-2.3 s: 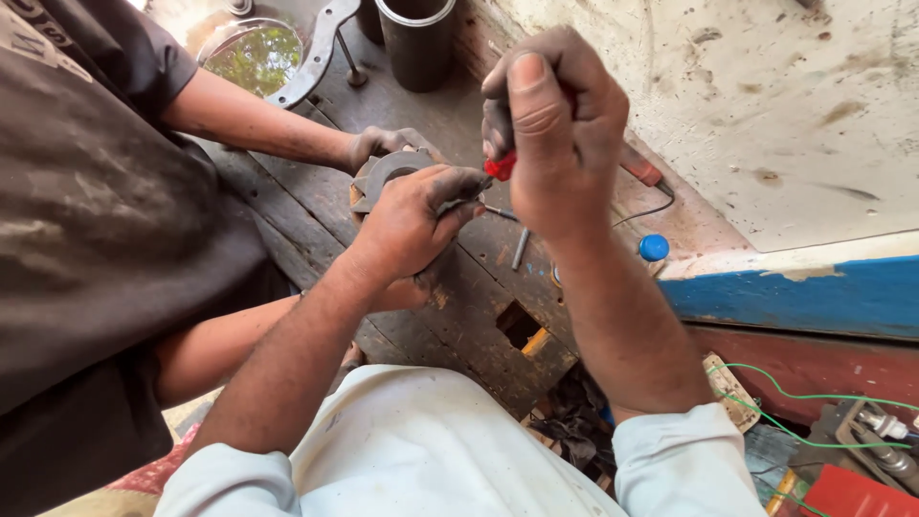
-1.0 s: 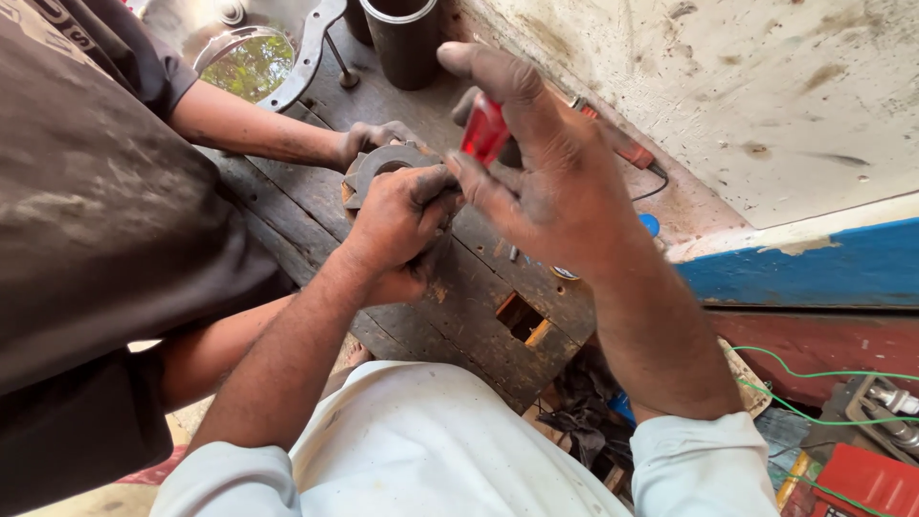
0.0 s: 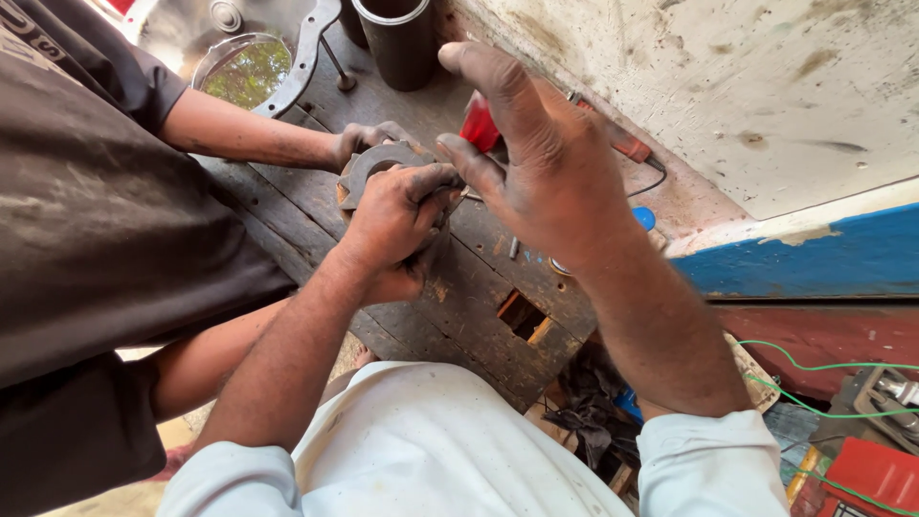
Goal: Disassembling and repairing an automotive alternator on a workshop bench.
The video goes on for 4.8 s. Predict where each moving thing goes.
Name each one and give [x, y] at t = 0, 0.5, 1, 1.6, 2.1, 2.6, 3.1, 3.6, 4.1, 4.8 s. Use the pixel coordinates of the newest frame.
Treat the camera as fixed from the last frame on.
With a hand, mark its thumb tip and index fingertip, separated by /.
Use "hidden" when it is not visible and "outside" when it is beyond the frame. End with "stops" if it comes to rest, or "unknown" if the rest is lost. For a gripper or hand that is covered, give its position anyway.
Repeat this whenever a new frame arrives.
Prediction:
red-handled screwdriver: [474, 142] [476, 157] [479, 166] hidden hidden hidden [470, 177] [588, 160] [538, 156] [490, 280]
left hand: [455, 194]/[459, 178] [455, 195]/[465, 181] [461, 204]/[464, 185] [479, 191]/[468, 187] [481, 201]/[476, 198] [476, 208]/[477, 195] [437, 229]/[427, 172] [326, 262]/[304, 208] [312, 196]/[314, 187] [373, 169]/[390, 178]
right hand: [437, 150]/[466, 63] [485, 90]/[459, 99] [499, 68]/[483, 131] [488, 78]/[476, 142] [470, 165]/[478, 203] [457, 143]/[433, 166] [526, 132]/[489, 140] [799, 139]/[719, 119] [772, 176]/[693, 116] [491, 239]/[499, 230]

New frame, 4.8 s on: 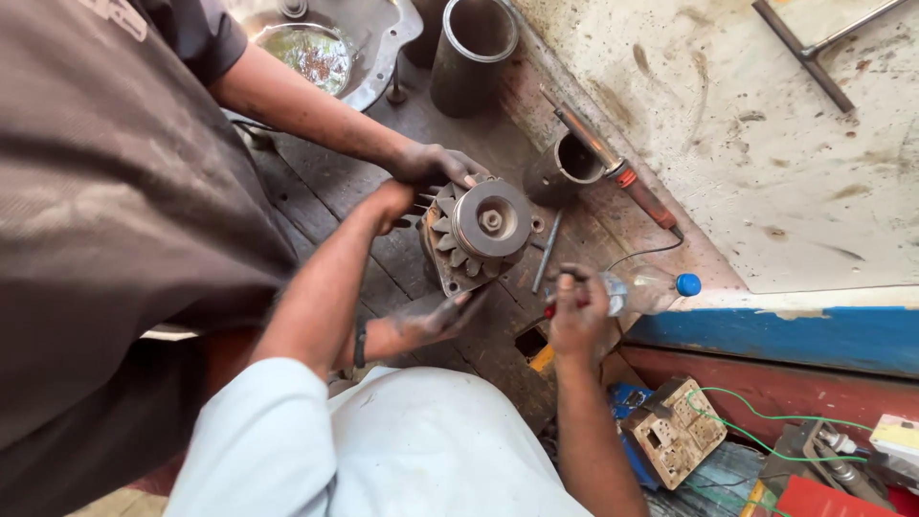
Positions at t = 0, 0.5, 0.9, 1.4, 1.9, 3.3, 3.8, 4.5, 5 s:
red-handled screwdriver: [551, 309] [534, 310] [535, 271] [539, 233] [688, 230] [464, 182] [476, 175] [444, 170] [475, 181]
alternator with pulley: [477, 233] [489, 229] [477, 237] [457, 229] [439, 247] [413, 276] stops
left hand: [431, 181]/[438, 191] [483, 176]/[496, 192] [429, 195]/[454, 206] [399, 237]/[393, 220] [450, 266]/[405, 216] [488, 221]/[502, 164] [505, 196]/[508, 174] [486, 161]/[483, 143] [514, 226]/[526, 184]
right hand: [563, 274]/[564, 266] [551, 270]/[536, 271] [546, 227]/[516, 223] [533, 179]/[513, 189] [915, 226]/[808, 223] [510, 103]/[478, 91] [531, 95]/[496, 86] [483, 76]/[450, 73] [510, 102]/[481, 110]

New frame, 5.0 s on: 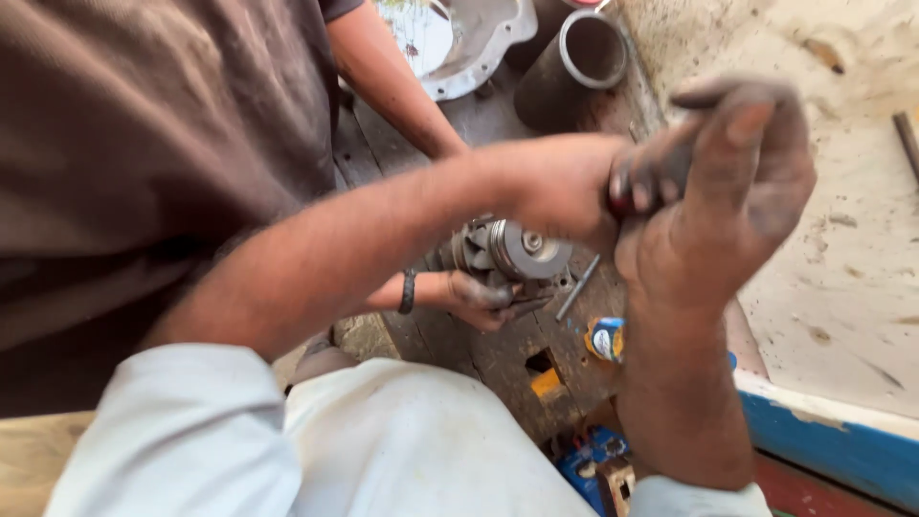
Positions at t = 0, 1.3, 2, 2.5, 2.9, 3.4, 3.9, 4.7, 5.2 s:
red-handled screwdriver: [619, 204] [617, 217] [605, 239] [596, 211] [600, 156] [592, 183] [602, 177] [585, 208] [573, 207]
left hand: [618, 262]/[642, 227] [619, 242]/[631, 211] [611, 264]/[630, 250] [628, 235]/[639, 205] [634, 224]/[639, 192] [613, 186]/[613, 157] [616, 214]/[636, 171] [632, 213]/[637, 177] [622, 183]/[615, 150]
right hand: [756, 142]/[681, 141] [716, 130]/[686, 131] [722, 145]/[676, 147] [732, 135]/[657, 149] [726, 101]/[654, 128] [677, 80]/[622, 92] [700, 77]/[667, 123] [719, 99]/[652, 153] [720, 99]/[648, 156]

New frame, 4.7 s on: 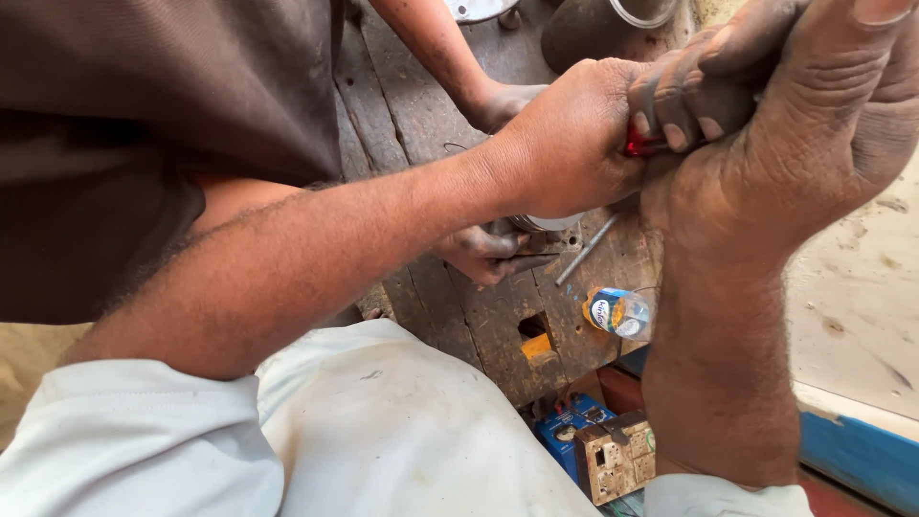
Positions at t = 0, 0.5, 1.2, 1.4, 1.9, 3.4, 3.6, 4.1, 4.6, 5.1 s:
red-handled screwdriver: [636, 141] [619, 139] outside [573, 416] [520, 299] stops
left hand: [670, 170]/[682, 128] [665, 133]/[664, 92] outside [424, 426]/[443, 366] [308, 354]/[306, 331] [299, 303]/[292, 299] [330, 293]/[325, 286] [345, 286]/[337, 280] [325, 297]/[319, 291] [318, 309]/[313, 297]
right hand: [828, 16]/[716, 91] [839, 8]/[712, 93] outside/[814, 496] [593, 411]/[573, 401] [545, 311]/[557, 298] [484, 409]/[496, 385] [489, 407]/[502, 381] [481, 416]/[498, 395] [486, 418]/[503, 402] [476, 408]/[492, 385]

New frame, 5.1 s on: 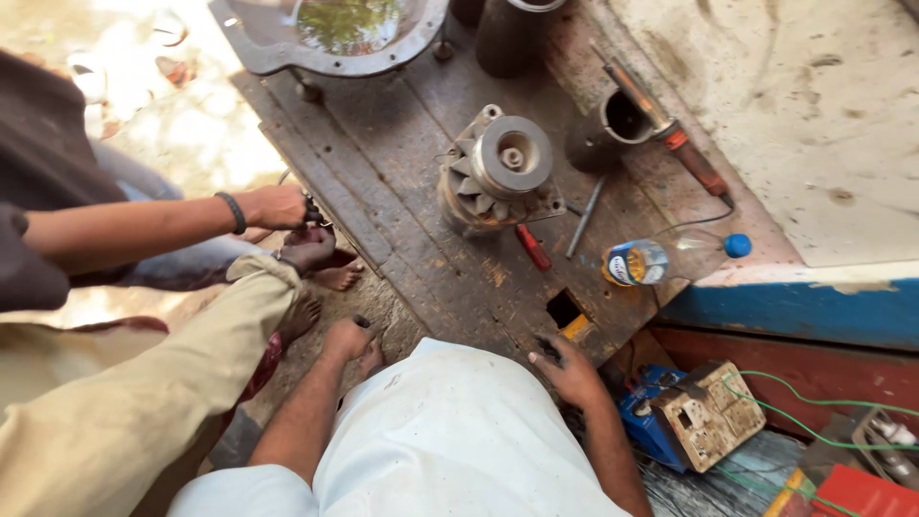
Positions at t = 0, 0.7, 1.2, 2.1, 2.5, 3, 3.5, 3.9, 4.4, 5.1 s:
left hand: [374, 334]/[366, 327] [377, 361]/[366, 366] [381, 346]/[372, 345] [369, 351]/[359, 354] [363, 358]/[355, 356] [365, 374]/[358, 365] [371, 353]/[360, 349] [372, 349]/[363, 346] [385, 346]/[377, 343] [348, 246]/[349, 237]
right hand: [530, 357]/[539, 335] [545, 339]/[546, 316] [551, 335]/[552, 312] [580, 318]/[573, 306] [572, 323]/[568, 309] [567, 324]/[565, 306] [562, 331]/[559, 304] [553, 333]/[551, 302] [554, 328]/[557, 301] [557, 327]/[558, 302]

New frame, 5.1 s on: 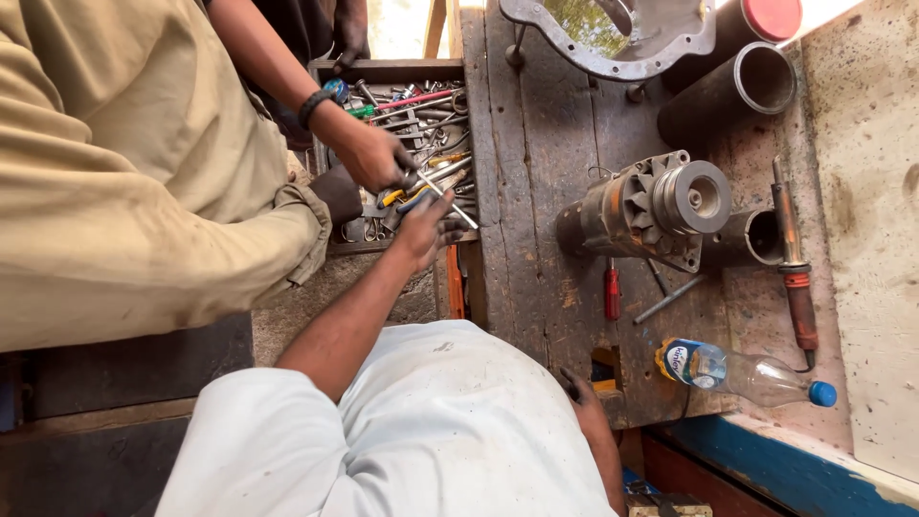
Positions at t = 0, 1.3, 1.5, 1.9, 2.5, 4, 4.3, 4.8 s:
small T-handle socket wrench: [439, 192] [498, 271] [492, 274] [429, 281] [436, 282] [552, 311] [585, 356] [638, 322]
pliers with orange handle: hidden hidden hidden hidden [425, 180] [574, 337] [584, 373] [614, 387]
left hand: [449, 196]/[446, 190] [517, 291]/[519, 289] [501, 288]/[504, 284] [427, 286]/[437, 286] [435, 275]/[449, 262] [551, 319]/[549, 318] [579, 370]/[573, 359] [612, 318]/[621, 307]
right hand: [552, 387]/[564, 367] [521, 325]/[526, 325] [530, 334]/[532, 336] [542, 364]/[542, 360] [540, 351]/[542, 344] [592, 394]/[588, 336] [551, 403]/[562, 361] [577, 412]/[582, 380]

